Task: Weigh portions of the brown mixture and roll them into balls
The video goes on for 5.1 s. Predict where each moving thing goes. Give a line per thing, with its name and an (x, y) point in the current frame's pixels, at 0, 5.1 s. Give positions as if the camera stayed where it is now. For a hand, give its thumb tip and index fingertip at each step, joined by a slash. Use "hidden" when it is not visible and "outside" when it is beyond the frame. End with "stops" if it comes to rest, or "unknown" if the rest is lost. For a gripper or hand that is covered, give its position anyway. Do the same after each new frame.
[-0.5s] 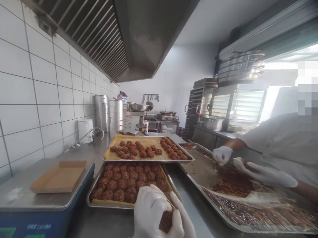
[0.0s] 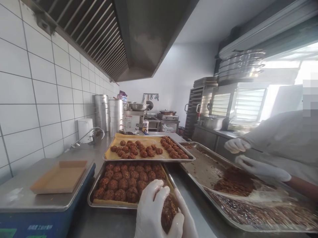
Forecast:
large lump of brown mixture: (168, 213) (176, 218)
left hand: (172, 212)/(168, 189) (157, 195)/(157, 186)
right hand: (194, 200)/(180, 181) (193, 186)/(181, 181)

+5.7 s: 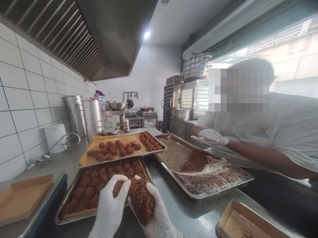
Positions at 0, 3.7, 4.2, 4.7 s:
small ball of brown mixture: (118, 189) outside (5, 201) (69, 178)
left hand: (128, 180)/(128, 182) (96, 183)/(103, 171) (21, 199)/(23, 190) (59, 192)/(56, 192)

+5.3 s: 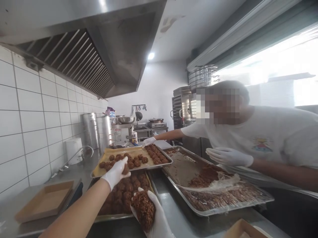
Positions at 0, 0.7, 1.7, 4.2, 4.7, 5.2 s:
large lump of brown mixture: (144, 210) (139, 207) (138, 211) (133, 197) (133, 196) (135, 214)
left hand: (129, 155)/(128, 163) (142, 206)/(140, 190) (133, 200)/(136, 190) (131, 201)/(135, 189) (134, 203)/(135, 189) (131, 207)/(134, 200)
right hand: (148, 190)/(141, 188) (146, 191)/(136, 192) (139, 201)/(136, 194) unknown

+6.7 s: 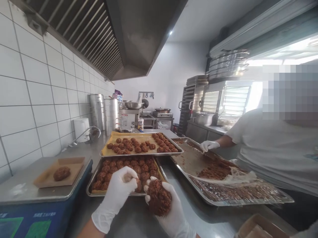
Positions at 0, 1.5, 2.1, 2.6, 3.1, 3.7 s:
large lump of brown mixture: (159, 198) (151, 196) (150, 191) (155, 203) stops
left hand: (138, 181)/(137, 180) (149, 188)/(153, 185) (146, 190)/(151, 188) (148, 188)/(147, 185) (151, 192)/(154, 188) (122, 170)/(126, 172)

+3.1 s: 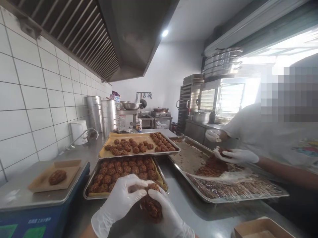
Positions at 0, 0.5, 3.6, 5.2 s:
large lump of brown mixture: (151, 202) (151, 201) (158, 196) (160, 198)
small ball of brown mixture: (58, 177) (58, 177) (123, 177) hidden
left hand: (147, 191)/(150, 187) (117, 171)/(121, 172) (129, 171)/(125, 165) (117, 164)/(115, 167)
right hand: (149, 190)/(145, 186) (149, 187)/(145, 184) (160, 185)/(154, 183) (161, 181)/(154, 181)

